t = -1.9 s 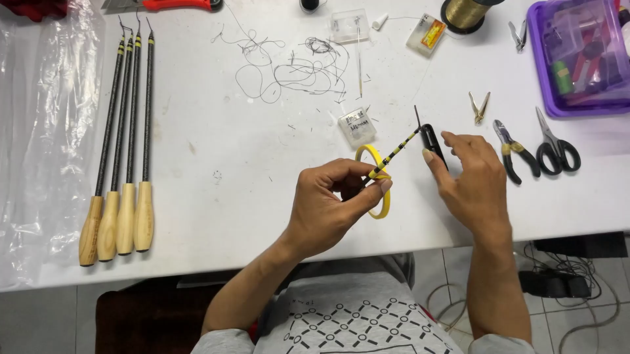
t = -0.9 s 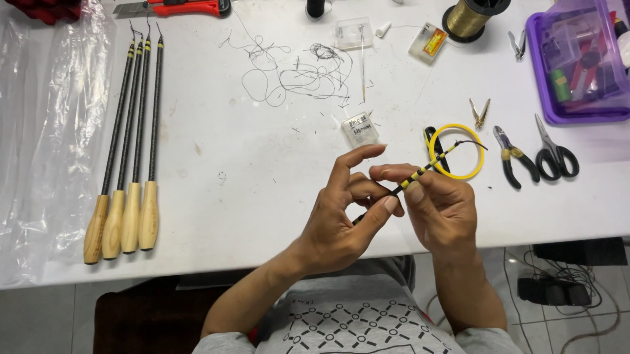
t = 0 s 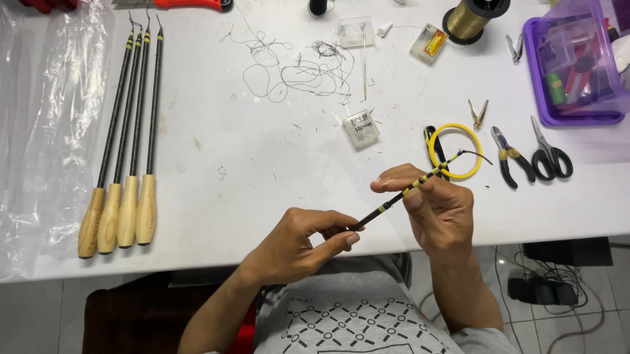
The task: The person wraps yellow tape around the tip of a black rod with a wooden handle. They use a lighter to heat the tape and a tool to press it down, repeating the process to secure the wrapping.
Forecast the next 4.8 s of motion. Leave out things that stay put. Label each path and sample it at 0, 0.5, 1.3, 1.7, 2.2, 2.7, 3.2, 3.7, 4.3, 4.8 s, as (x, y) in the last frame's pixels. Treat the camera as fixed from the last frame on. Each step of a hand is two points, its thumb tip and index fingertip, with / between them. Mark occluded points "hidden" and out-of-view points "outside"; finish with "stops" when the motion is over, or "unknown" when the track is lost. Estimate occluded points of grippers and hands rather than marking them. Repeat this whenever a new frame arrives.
black rod with yellow bands and wooden handle: (352, 228) (347, 231) (347, 234) (348, 236) (350, 243) (351, 244) (350, 241) (351, 238) (347, 234) (315, 243)
left hand: (355, 238)/(366, 228) (351, 234)/(366, 222) (343, 236)/(366, 229) (345, 239)/(364, 232) (343, 244)/(366, 247) (348, 248)/(365, 244) (348, 244)/(365, 236) (350, 241)/(364, 230) (350, 234)/(364, 224) (344, 228)/(356, 214)
right hand: (411, 193)/(389, 189) (401, 203)/(386, 195) (399, 206)/(386, 207) (394, 214)/(387, 210) (406, 222)/(394, 213) (396, 228)/(390, 222) (398, 222)/(389, 218) (396, 218)/(390, 215) (401, 220)/(387, 196) (364, 219)/(359, 210)

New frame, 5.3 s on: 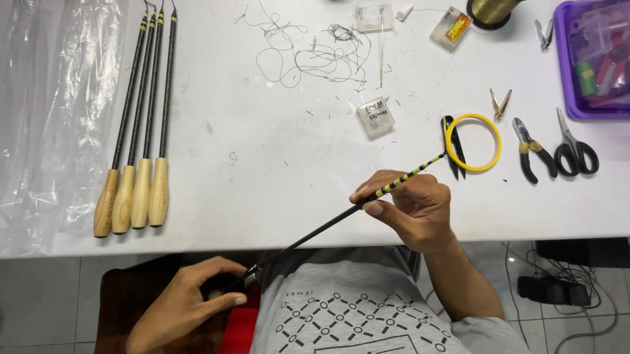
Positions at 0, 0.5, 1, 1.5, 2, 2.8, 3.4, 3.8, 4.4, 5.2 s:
black rod with yellow bands and wooden handle: (287, 250) (288, 251) (315, 228) (344, 210) (369, 201) (384, 210) (389, 227) (390, 228) (386, 206) (412, 156)
left hand: (245, 298)/(246, 278) (248, 282)/(254, 284) (263, 281)/(264, 279) (345, 220)/(347, 211) (370, 209)/(377, 201) (388, 215)/(394, 211) (388, 234)/(397, 231) (388, 235)/(393, 231) (386, 215)/(383, 210) (425, 151)/(424, 133)
right hand: (367, 204)/(377, 208) (366, 199)/(372, 194) (414, 144)/(411, 149) (406, 157)/(404, 144) (411, 163)/(401, 159) (450, 168)/(420, 167) (442, 196)/(427, 194) (444, 199)/(442, 194) (458, 147)/(482, 128) (476, 128)/(468, 105)

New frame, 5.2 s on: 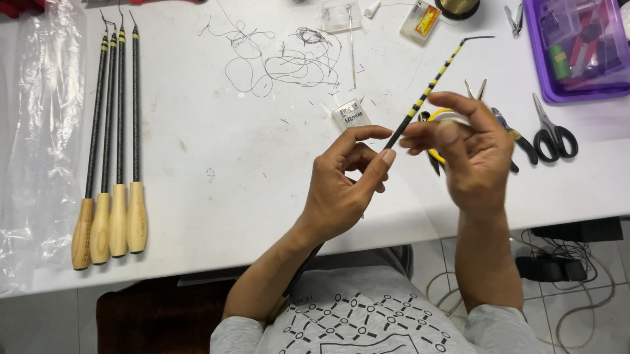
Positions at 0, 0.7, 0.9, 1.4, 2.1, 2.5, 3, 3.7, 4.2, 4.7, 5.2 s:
black rod with yellow bands and wooden handle: (379, 160) (357, 168) (343, 187) (340, 199) (358, 198) (356, 195) (363, 197) (359, 210) (366, 201) (351, 189) (349, 187)
thin yellow tape roll: (451, 133) (445, 143) (423, 166) (411, 165) (417, 155) (417, 154) (419, 151) (404, 148) (403, 149) (401, 143) (383, 161)
left hand: (391, 154)/(389, 135) (372, 158)/(371, 149) (361, 176)/(357, 162) (359, 179)/(359, 155) (362, 201)/(371, 168) (361, 189)/(378, 158) (378, 185)/(382, 178) (377, 178)/(391, 207) (395, 172)/(400, 201) (391, 161)/(371, 152) (384, 163)/(376, 160)
right hand: (440, 126)/(433, 102) (465, 156)/(466, 157) (451, 193)/(456, 188) (431, 195)/(435, 188) (414, 178)/(422, 182) (416, 177)/(424, 185) (417, 172)/(426, 186) (406, 172)/(414, 186) (407, 166)/(402, 171) (414, 156)/(404, 150) (402, 175)/(405, 151)

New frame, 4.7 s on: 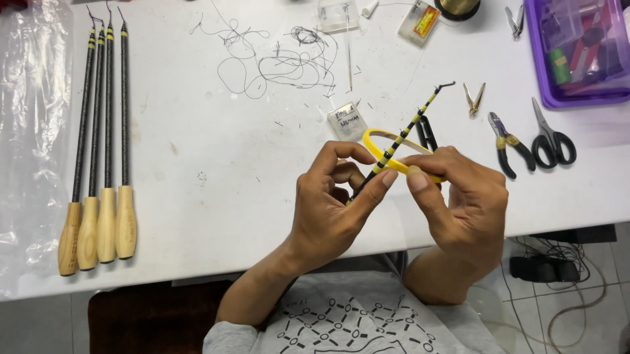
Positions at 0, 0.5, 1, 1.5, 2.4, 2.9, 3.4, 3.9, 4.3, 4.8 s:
black rod with yellow bands and wooden handle: (348, 203) (347, 200) (355, 200) (353, 202) (371, 212) (341, 237) (340, 239) (363, 223) (364, 208) (362, 218)
thin yellow tape roll: (402, 156) (382, 174) (398, 195) (392, 192) (396, 175) (366, 190) (364, 190) (396, 183) (422, 181) (421, 180)
left hand: (391, 175)/(370, 165) (383, 177)/(375, 173) (389, 187)/(382, 184) (389, 191)/(389, 181) (376, 196)/(371, 171) (308, 170)/(348, 171) (306, 174)/(349, 174) (407, 205)/(375, 186) (392, 193)/(392, 194) (386, 194)/(391, 214)
right hand: (415, 171)/(404, 163) (402, 189)/(406, 164) outside (435, 168)/(457, 141) (405, 182)/(402, 174) (377, 210)/(367, 199) (378, 212)/(364, 205) (418, 178)/(404, 173) (429, 177)/(424, 183) (415, 197)/(420, 203)

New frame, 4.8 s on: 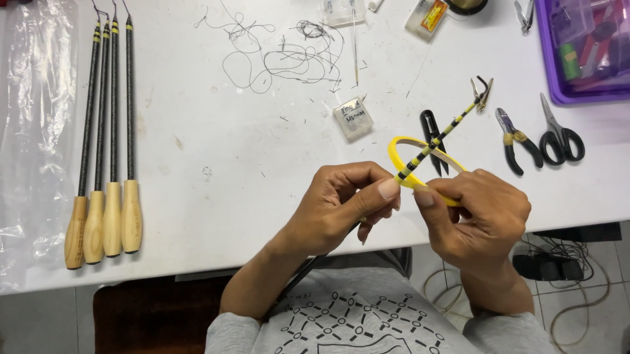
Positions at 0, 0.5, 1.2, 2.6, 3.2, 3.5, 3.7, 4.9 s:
black rod with yellow bands and wooden handle: (368, 210) (364, 204) (345, 195) (351, 201) (350, 195) (370, 200) (373, 203) (349, 169)
thin yellow tape roll: (427, 172) (421, 174) (390, 180) (395, 177) (458, 137) (442, 132) stops
black thread snips: (434, 140) (434, 140) (433, 140) (426, 146) (419, 143) (419, 143) (419, 143) hidden
left hand: (393, 186)/(397, 207) (401, 178)/(391, 186) (380, 179)/(378, 173) (390, 178)/(389, 172) (378, 176)/(367, 129) (391, 182)/(392, 150) (392, 186)/(382, 131) (358, 172)/(356, 173)
right hand: (421, 190)/(426, 197) (421, 194)/(416, 201) (427, 150)/(446, 125) (424, 160)/(433, 142) (433, 160)/(436, 153) (419, 172)/(403, 158) (413, 169)/(392, 168) (397, 123)/(386, 116)

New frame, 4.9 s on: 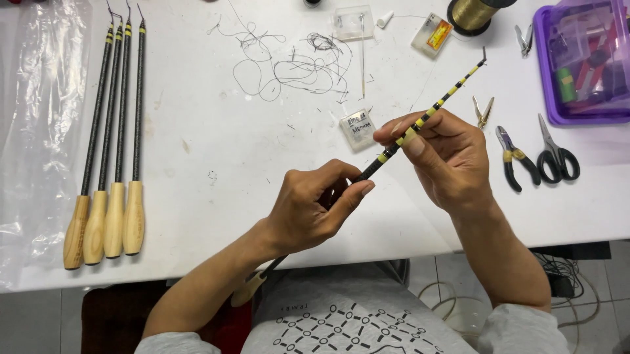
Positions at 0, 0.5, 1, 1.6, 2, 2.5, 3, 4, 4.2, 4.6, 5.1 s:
black rod with yellow bands and wooden handle: (358, 181) (352, 174) (346, 182) (347, 184) (351, 185) (354, 188) (348, 183) (307, 167) (257, 151) (166, 131) (179, 138)
left hand: (367, 185)/(365, 186) (363, 173)/(359, 175) (363, 177)/(354, 182) (356, 174)/(371, 178) (356, 177)/(372, 182) (362, 186)/(372, 179) (361, 177)/(356, 166) (326, 141)/(332, 141) (272, 109)/(279, 110) (166, 51)/(170, 76) (175, 58)/(174, 78)
right hand: (407, 139)/(396, 131) (396, 137)/(382, 134) (391, 150)/(382, 146) (388, 153)/(381, 147) (391, 159)/(382, 152) (389, 168)/(384, 162) (383, 157)/(382, 156) (378, 128)/(366, 124) (365, 139)/(358, 139) (350, 150)/(348, 156) (347, 155)/(345, 161)

